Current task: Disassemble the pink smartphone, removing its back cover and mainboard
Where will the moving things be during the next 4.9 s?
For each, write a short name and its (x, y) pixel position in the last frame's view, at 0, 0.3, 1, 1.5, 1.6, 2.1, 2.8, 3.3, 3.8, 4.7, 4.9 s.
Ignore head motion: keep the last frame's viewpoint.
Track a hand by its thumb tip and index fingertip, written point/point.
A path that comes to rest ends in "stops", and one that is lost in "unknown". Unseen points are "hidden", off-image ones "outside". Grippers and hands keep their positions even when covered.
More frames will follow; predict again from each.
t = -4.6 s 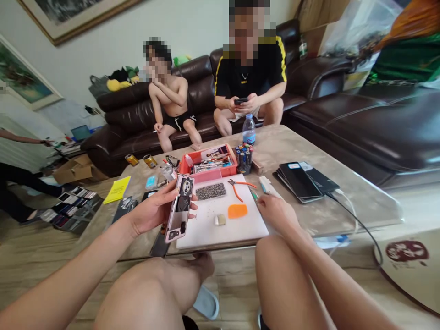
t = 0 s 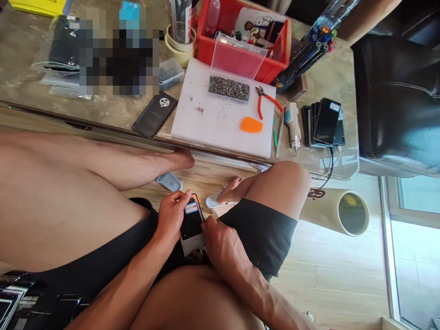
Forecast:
pink smartphone: (193, 229) (192, 233) (191, 230) (192, 201) (193, 197) (194, 163) (193, 144) (195, 143) (195, 142) (207, 120) (207, 126)
small metal pry blade: hidden hidden hidden hidden hidden hidden (252, 155) (282, 153) hidden hidden hidden
left hand: (195, 190)/(188, 205) (193, 192)/(187, 205) (189, 193)/(183, 203) (203, 185)/(181, 175) (204, 180)/(182, 170) (208, 152)/(176, 135) (208, 134)/(168, 115) (206, 130)/(169, 117) (199, 120)/(165, 116) (219, 113)/(198, 100) (218, 123)/(204, 112)
right hand: (205, 225)/(205, 232) (211, 243)/(211, 253) (211, 239)/(211, 251) (217, 219)/(210, 224) (215, 211)/(208, 216) (217, 182)/(214, 187) (220, 164)/(217, 172) (227, 160)/(222, 160) (232, 158)/(226, 155) (246, 143)/(238, 148) (249, 144)/(245, 151)

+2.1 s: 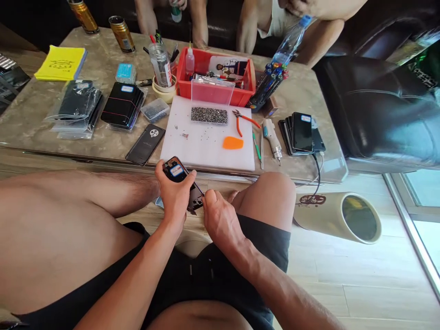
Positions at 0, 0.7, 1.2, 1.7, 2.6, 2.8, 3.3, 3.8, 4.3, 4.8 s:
pink smartphone: (184, 184) (179, 168) (181, 166) (180, 166) (185, 148) (186, 153) (186, 161) (187, 179) (185, 223) (194, 233)
small metal pry blade: hidden (206, 183) (213, 183) (214, 180) hidden hidden hidden (229, 177) (228, 193) (227, 211)
left hand: (195, 173)/(165, 160) (191, 158)/(156, 145) (188, 154)/(157, 147) (180, 148)/(153, 147) (191, 143)/(177, 133) (193, 150)/(184, 141) (193, 157)/(184, 148) (194, 174)/(185, 162) (177, 225)/(177, 210) (172, 224)/(178, 222)
right hand: (207, 200)/(205, 205) (205, 183)/(204, 190) (211, 179)/(207, 179) (212, 177)/(208, 174) (222, 163)/(218, 168) (226, 163)/(224, 169) (224, 166)/(224, 170) (224, 175)/(226, 179) (221, 207)/(225, 215) (225, 222)/(228, 225)

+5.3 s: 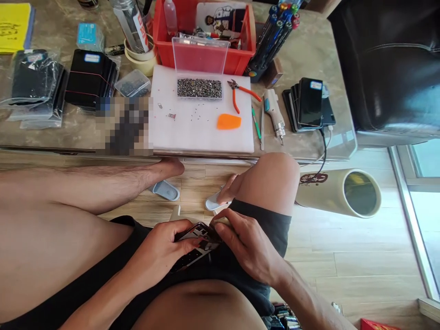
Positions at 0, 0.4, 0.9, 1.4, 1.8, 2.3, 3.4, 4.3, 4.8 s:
pink smartphone: (192, 247) (194, 246) (196, 251) (199, 256) (187, 251) (180, 243) (188, 235) (188, 233) (190, 236)
small metal pry blade: (220, 222) (217, 223) (215, 233) (213, 228) (212, 225) (211, 221) (211, 206) (210, 205) (209, 221)
left hand: (205, 239)/(203, 244) (204, 239)/(199, 248) (205, 244)/(198, 254) (205, 249)/(200, 257) (198, 234)/(187, 244) (190, 219)/(183, 226) (185, 207)/(186, 206) (187, 211)/(185, 206) (187, 209)/(183, 209)
right hand: (215, 223)/(216, 232) (213, 227)/(223, 239) (212, 233)/(220, 246) (216, 239)/(215, 251) (215, 237)/(217, 249) (209, 219)/(214, 235) (207, 203)/(209, 220) (205, 202)/(214, 219) (205, 231)/(206, 242)

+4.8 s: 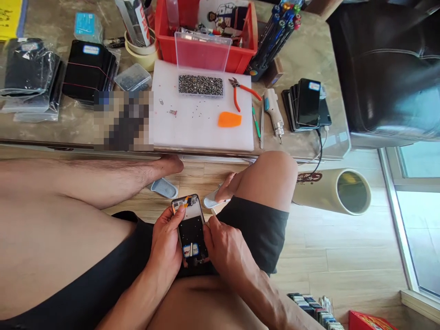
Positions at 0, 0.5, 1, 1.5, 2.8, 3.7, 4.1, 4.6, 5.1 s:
pink smartphone: (191, 232) (191, 205) (192, 190) (191, 182) (205, 226) (195, 234) (192, 243) (203, 241) (207, 231)
small metal pry blade: (208, 218) (215, 212) (214, 205) (216, 196) (221, 181) (218, 198) (215, 203) hidden hidden
left hand: (188, 205)/(184, 206) (189, 180)/(184, 183) (190, 169)/(186, 172) (196, 169)/(195, 170) (218, 226)/(214, 226) (206, 231)/(211, 232) (213, 239)/(214, 238) (214, 239)/(212, 209) (227, 237)/(214, 198)
right hand: (205, 227)/(206, 238) (214, 218)/(214, 230) (212, 206)/(212, 218) (213, 195)/(217, 209) (218, 182)/(222, 194) (217, 200)/(217, 208) (214, 204)/(220, 215) (215, 200)/(223, 214) (216, 199)/(215, 209)

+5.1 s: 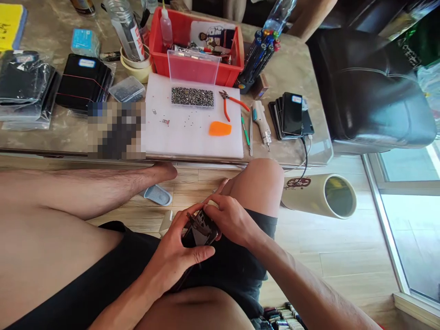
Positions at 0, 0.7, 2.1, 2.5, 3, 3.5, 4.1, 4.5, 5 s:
pink smartphone: (197, 238) (187, 246) (179, 227) (182, 228) (191, 228) (193, 232) (194, 234) (192, 235) (188, 231)
left hand: (216, 244)/(205, 205) (189, 216)/(199, 212) (170, 195)/(194, 198) (175, 195)/(199, 198) (184, 196)/(205, 205) (188, 202)/(206, 214) (195, 208)/(206, 214) (200, 214)/(204, 209) (191, 206)/(206, 205)
right hand: (207, 206)/(206, 216) (198, 188)/(211, 206) (194, 189)/(190, 190) (190, 186)/(190, 191) (189, 174)/(198, 192) (189, 177)/(201, 194) (192, 179)/(202, 196) (194, 180)/(203, 197) (204, 178)/(210, 197)

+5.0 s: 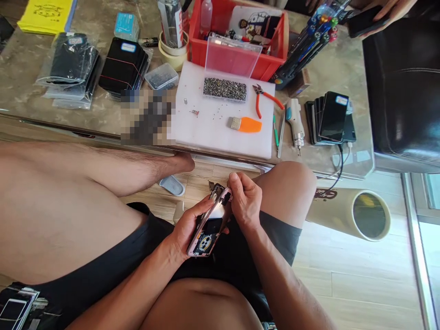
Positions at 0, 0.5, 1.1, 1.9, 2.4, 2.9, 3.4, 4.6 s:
pink smartphone: (210, 224) (209, 223) (209, 227) (210, 230) (212, 229) (214, 224) (224, 185) (211, 185)
left hand: (215, 199)/(228, 200) (215, 199)/(226, 190) (217, 198)/(230, 193) unknown
right hand: (232, 173)/(234, 193) (235, 182)/(231, 195) (230, 182)/(232, 198) (231, 184)/(231, 199) (232, 183)/(231, 199) (229, 173)/(232, 192) (244, 171)/(245, 174) (207, 210)/(215, 179)

